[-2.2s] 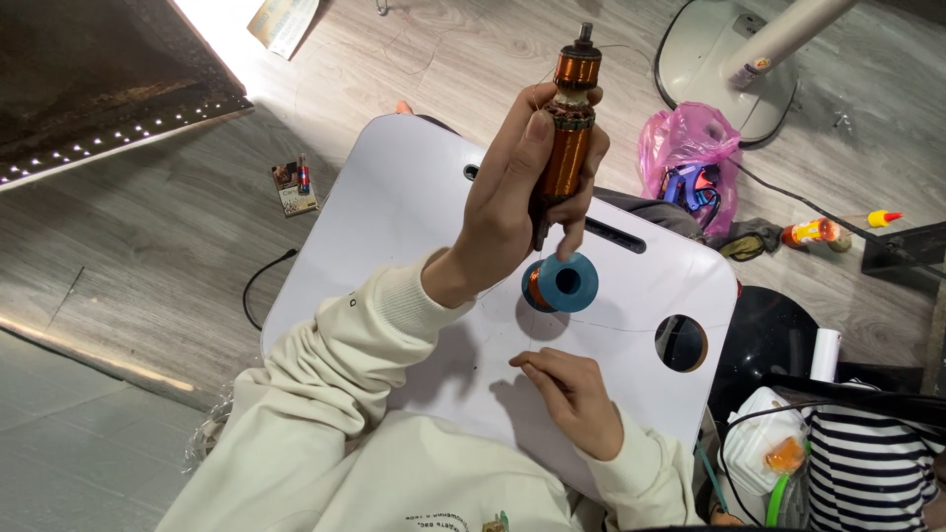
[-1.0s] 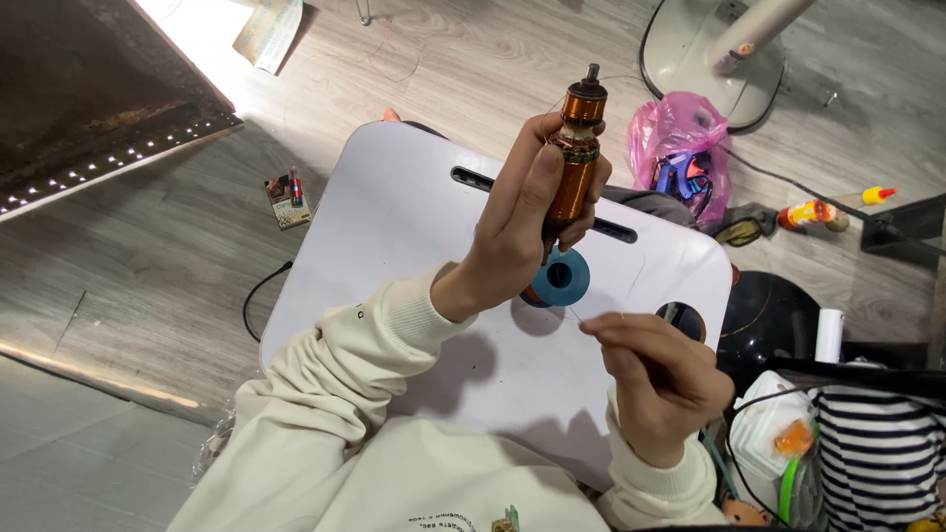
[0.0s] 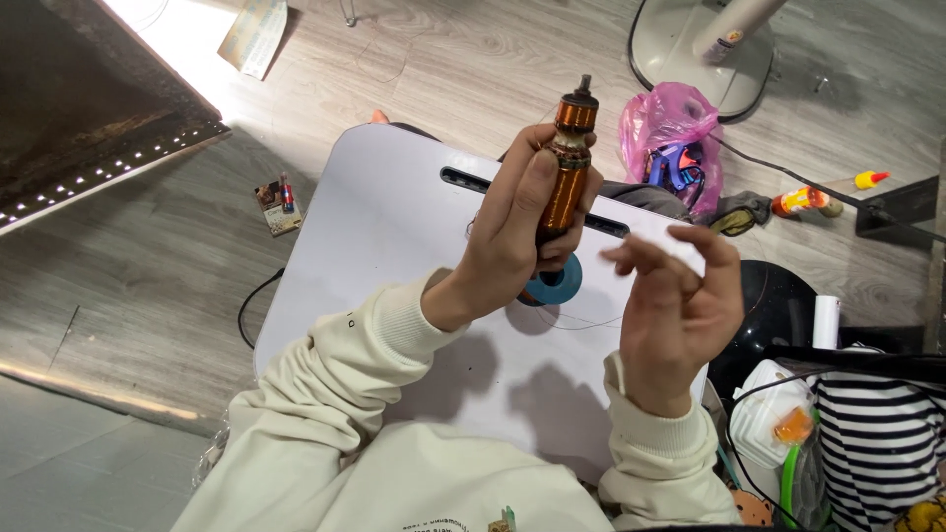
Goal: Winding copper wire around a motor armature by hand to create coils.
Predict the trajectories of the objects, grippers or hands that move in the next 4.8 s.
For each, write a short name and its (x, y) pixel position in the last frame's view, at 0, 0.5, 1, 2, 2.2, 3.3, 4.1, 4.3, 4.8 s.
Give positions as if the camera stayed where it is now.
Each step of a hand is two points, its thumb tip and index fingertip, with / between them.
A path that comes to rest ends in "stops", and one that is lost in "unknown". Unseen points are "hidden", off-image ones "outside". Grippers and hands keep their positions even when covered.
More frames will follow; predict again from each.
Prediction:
copper-wound motor armature: (568, 174) (636, 248) (636, 251) (613, 222) (611, 221) (606, 249) (606, 252) (605, 254) (601, 243)
thin copper wire strand: (606, 254) (690, 249) (692, 244) (685, 251) (673, 256) (675, 253) (683, 255) (703, 260) (649, 262)
left hand: (549, 160)/(579, 157) (630, 231)/(650, 239) (630, 232)/(647, 241) (633, 236)/(642, 216) (633, 236)/(638, 230) (644, 275)/(628, 271) (619, 280)/(622, 274) (621, 284)/(623, 276) (632, 268)/(623, 267)
right hand: (662, 267)/(672, 239) (698, 241)/(724, 253) (683, 238)/(715, 245) (756, 238)/(718, 246) (743, 243)/(707, 246) (742, 226)/(705, 236) (764, 222)/(734, 237) (868, 232)/(829, 243) (703, 264)/(677, 251)

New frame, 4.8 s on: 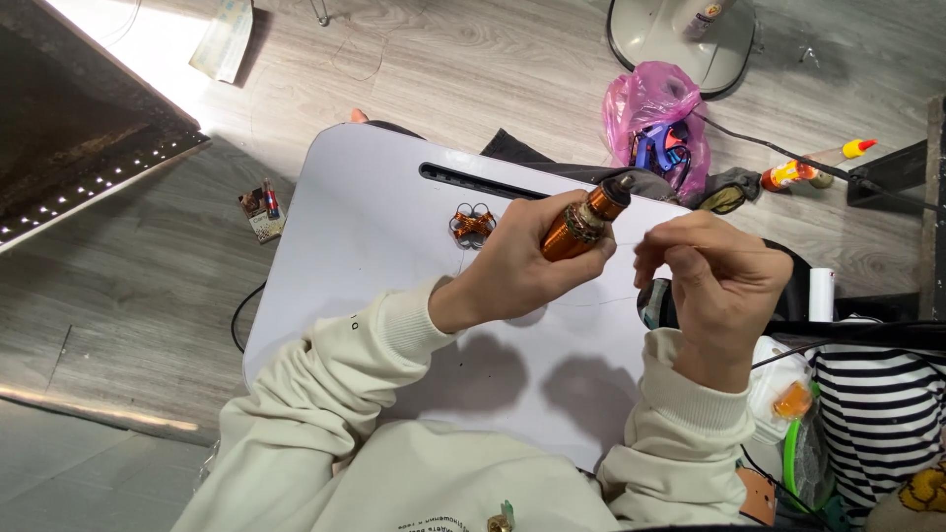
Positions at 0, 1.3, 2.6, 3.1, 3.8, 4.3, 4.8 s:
copper-wound motor armature: (576, 229) (569, 212) (469, 151) (446, 139) (481, 165) (498, 183) (505, 194)
thin copper wire strand: (627, 245) (607, 287) (617, 249) (572, 301) (546, 303) (507, 269) (509, 266)
left hand: (609, 253)/(599, 253) (548, 200)/(609, 176) (442, 155)/(487, 114) (416, 146)/(461, 103) (450, 163)/(501, 131) (473, 189)/(508, 155) (477, 203)/(511, 163)
right hand: (680, 245)/(655, 232) (678, 245)/(641, 251) (613, 278)/(591, 288) (622, 314)/(604, 319) (580, 301)/(560, 304) (532, 270)/(523, 276) (533, 262)/(520, 266)

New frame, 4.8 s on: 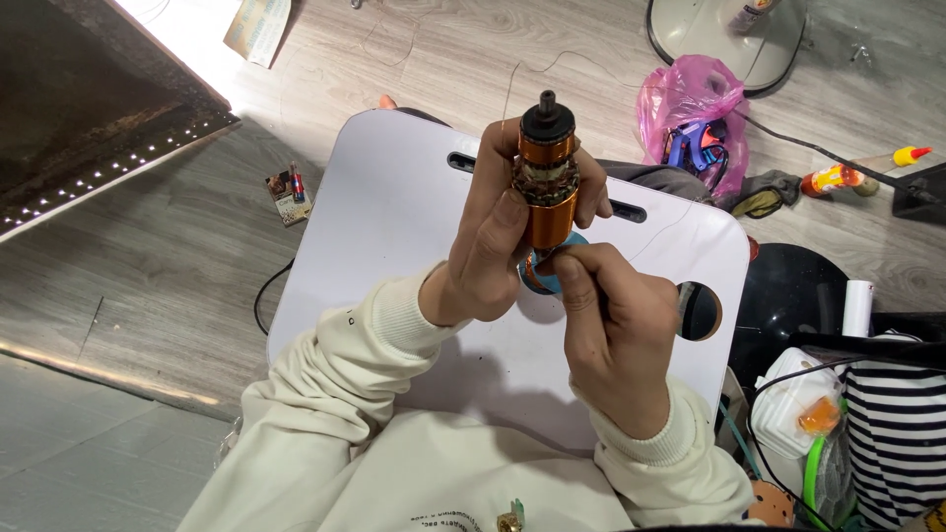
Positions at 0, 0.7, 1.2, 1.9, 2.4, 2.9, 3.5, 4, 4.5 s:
copper-wound motor armature: (547, 189) (561, 201) (560, 192) (561, 187) (547, 177) (542, 175) (546, 176) (570, 186) (573, 185)
thin copper wire strand: (541, 263) (552, 256) (558, 253) (554, 251) (552, 252) (565, 248) (560, 242) (606, 47) (603, 166)
left hand: (518, 198)/(555, 156) (538, 214)/(569, 157) (535, 210)/(565, 147) (533, 204)/(567, 153) (523, 188)/(557, 144) (517, 184)/(553, 139) (524, 190)/(555, 144) (543, 197)/(582, 145) (549, 195)/(588, 144)
right hand: (569, 261)/(553, 264) (571, 257)/(558, 270) (575, 256)/(568, 258) (565, 252)/(564, 254) (564, 252)/(568, 255) (574, 260)/(582, 255) (550, 250)/(578, 226) (633, 213)/(655, 164) (622, 158)/(627, 172)

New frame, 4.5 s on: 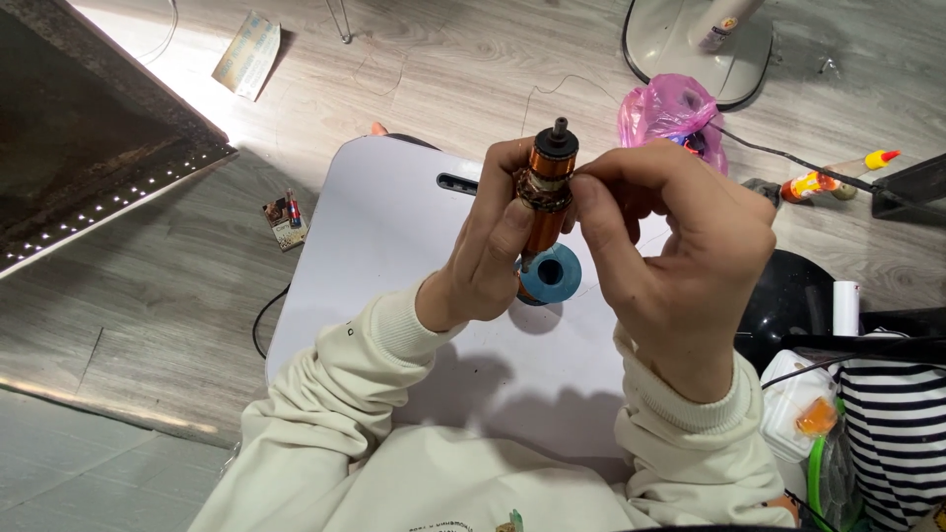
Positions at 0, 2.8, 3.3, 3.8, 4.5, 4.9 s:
copper-wound motor armature: (545, 197) (578, 229) (593, 230) (571, 209) (565, 216) (575, 231)
thin copper wire strand: (571, 177) hidden hidden (568, 102) (537, 298) (628, 218)
left hand: (523, 206)/(558, 159) (595, 260)/(613, 206) (594, 259)/(621, 211) (575, 235)/(600, 183) (556, 235)/(591, 184) (559, 246)/(596, 197)

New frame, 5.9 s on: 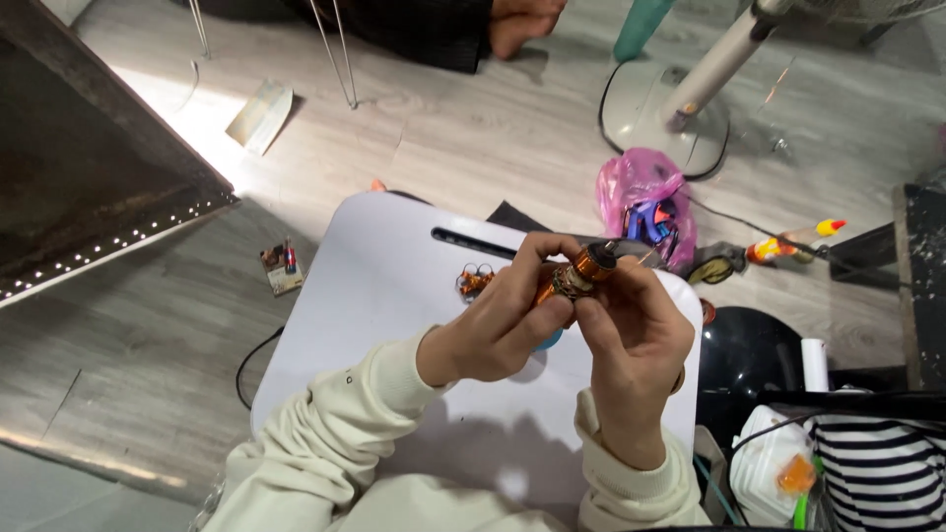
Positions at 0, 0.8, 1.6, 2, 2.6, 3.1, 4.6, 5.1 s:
copper-wound motor armature: (571, 281) (564, 282) (569, 291) stops
thin copper wire strand: (647, 254) (625, 272) (627, 290) (629, 292) (632, 294) (628, 295) (613, 298) (614, 297)
left hand: (562, 298)/(580, 259) (556, 298)/(581, 257) (556, 298)/(577, 271) (558, 292)/(575, 276) (565, 309)/(582, 279) (567, 319)/(573, 273) (562, 317)/(569, 270) (559, 314)/(570, 266)
right hand: (583, 301)/(596, 273) (586, 299)/(608, 258) (586, 310)/(609, 264) (584, 310)/(607, 269) (585, 316)/(622, 278) (584, 319)/(616, 282) (615, 308)/(611, 312) (571, 319)/(585, 326)

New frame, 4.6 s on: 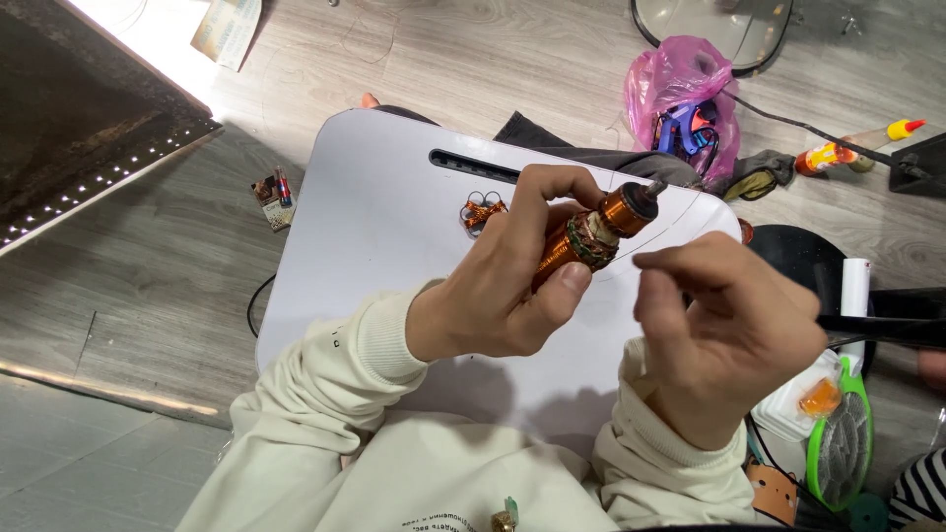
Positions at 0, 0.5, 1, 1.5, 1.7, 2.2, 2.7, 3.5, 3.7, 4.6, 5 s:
copper-wound motor armature: (585, 244) (592, 244) (600, 249) (602, 246) (602, 251) (604, 262) (609, 257) (594, 260) (594, 261) (590, 256) (591, 247)
thin copper wire strand: (650, 241) (652, 240) (668, 236) (647, 255) (655, 259) (650, 277) (676, 255) (665, 249) stops
left hand: (582, 267)/(593, 205) (579, 265)/(595, 200) (589, 277)/(601, 208) (592, 275)/(610, 205) (591, 277)/(612, 211) (582, 264)/(617, 227) (586, 251)/(619, 217) (574, 234)/(616, 210) (578, 239)/(618, 211) (579, 252)/(608, 203) (597, 263)/(608, 197)
right hand: (652, 253)/(645, 256) (594, 266)/(612, 275) (634, 272)/(650, 270) (638, 261)/(650, 258) (647, 267)/(660, 262) (688, 272)/(692, 256) (641, 291)/(658, 283) (629, 266)/(636, 263) (629, 265)/(637, 264) (620, 266)/(639, 263) (622, 259)/(637, 255)

